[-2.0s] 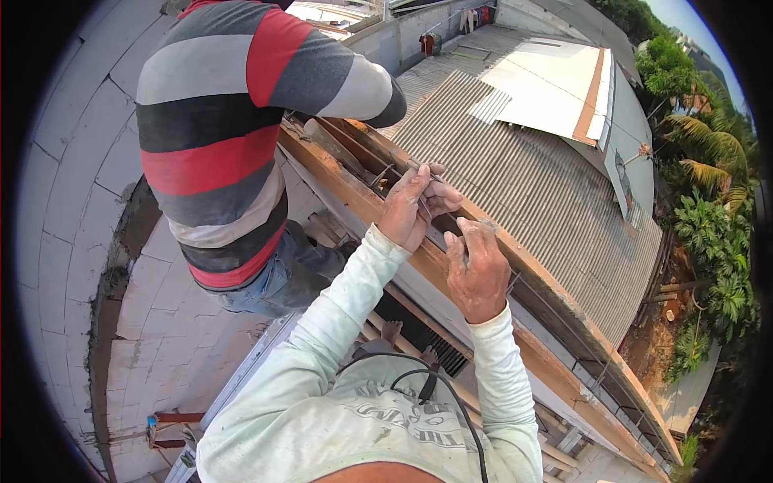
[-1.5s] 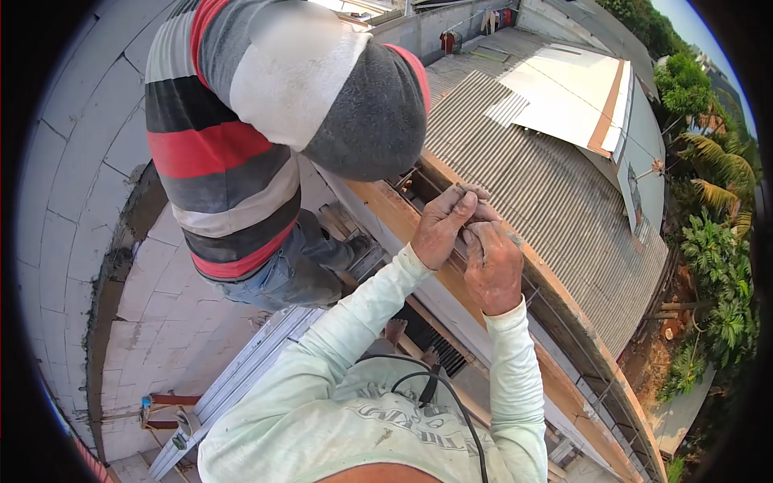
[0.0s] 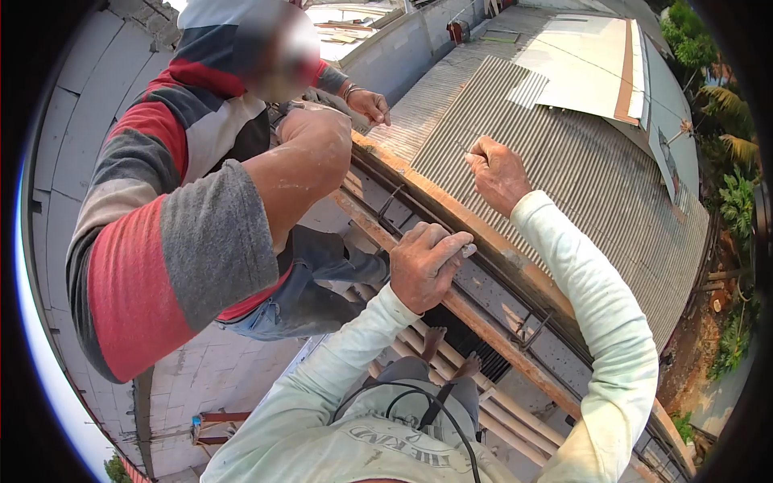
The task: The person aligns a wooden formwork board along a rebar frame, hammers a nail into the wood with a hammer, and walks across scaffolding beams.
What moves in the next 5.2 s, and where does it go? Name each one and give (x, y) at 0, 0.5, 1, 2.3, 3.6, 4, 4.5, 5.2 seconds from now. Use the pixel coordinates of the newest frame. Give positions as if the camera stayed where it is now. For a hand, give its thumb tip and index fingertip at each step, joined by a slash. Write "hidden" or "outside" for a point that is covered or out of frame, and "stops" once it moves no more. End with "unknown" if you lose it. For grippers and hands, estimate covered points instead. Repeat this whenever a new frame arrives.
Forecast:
bunch of steel nails: (466, 251) (462, 250) (437, 262) (416, 249) (429, 248) (436, 246) (442, 245) (435, 234)
single steel nail: (466, 153) (467, 150) (627, 299) hidden hidden (625, 358) (626, 350) (628, 338)
left hand: (459, 249)/(467, 232) (462, 247)/(464, 232) (446, 255)/(444, 241) (432, 246)/(421, 239) (445, 247)/(442, 235) (448, 246)/(448, 234) (450, 247)/(447, 235) (452, 239)/(448, 231)
right hand: (469, 154)/(474, 158) (473, 155)/(475, 162) (631, 298)/(628, 308) (636, 354)/(632, 363) (624, 359)/(629, 360) (633, 370)/(635, 363) (631, 360)/(634, 354) (628, 346)/(629, 344)

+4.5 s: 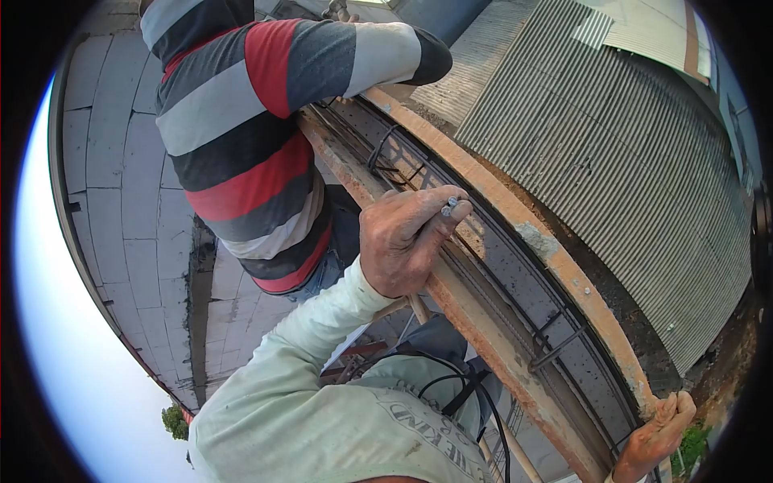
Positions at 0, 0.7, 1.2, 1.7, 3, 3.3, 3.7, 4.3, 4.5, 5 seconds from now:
bunch of steel nails: (449, 208) (437, 193) (465, 199) (468, 202) hidden hidden hidden hidden hidden (478, 199)
single steel nail: (673, 385) (680, 379) (714, 338) (335, 66) (276, 66) (267, 71) (272, 75) hidden hidden hidden
left hand: (461, 211)/(459, 194) (461, 201)/(458, 188) (464, 207)/(457, 194) (464, 211)/(465, 194) (472, 223)/(464, 216) (473, 218)/(465, 213) (472, 216)/(466, 209) (459, 205)/(457, 192) (461, 217)/(459, 205) (474, 205)/(471, 195)
right hand: (674, 400)/(680, 391) (676, 391)/(678, 386) (711, 354)/(702, 350) (343, 74)/(353, 85) (278, 74)/(286, 77) (271, 78)/(277, 80) (276, 82)/(282, 85) (262, 79)/(271, 82) (273, 77)/(285, 79) (410, 155)/(427, 144)

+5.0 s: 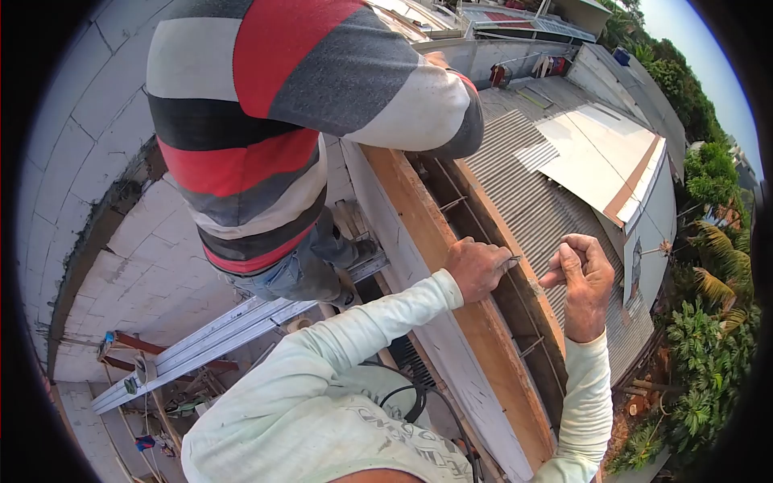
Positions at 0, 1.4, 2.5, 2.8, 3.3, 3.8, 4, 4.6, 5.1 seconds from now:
bunch of steel nails: (511, 261) (496, 241) (482, 224) (507, 251) stops
left hand: (510, 263)/(505, 258) (503, 252)/(492, 247) (490, 235)/(484, 224) (514, 261)/(501, 256) stops
right hand: (566, 242)/(561, 238) (578, 424)/(593, 424) (574, 413)/(592, 410) (572, 410)/(590, 407) stops

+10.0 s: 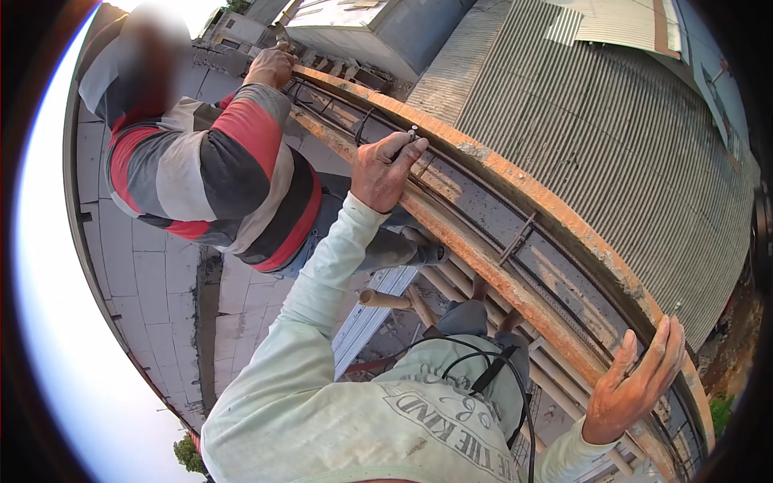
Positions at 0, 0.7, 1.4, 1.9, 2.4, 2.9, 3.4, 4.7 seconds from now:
left hand: (424, 140)/(409, 152) (425, 141)/(411, 150) (419, 140)/(411, 144) (419, 139)/(411, 139) (413, 141)/(409, 139) (402, 140)/(405, 141) stops

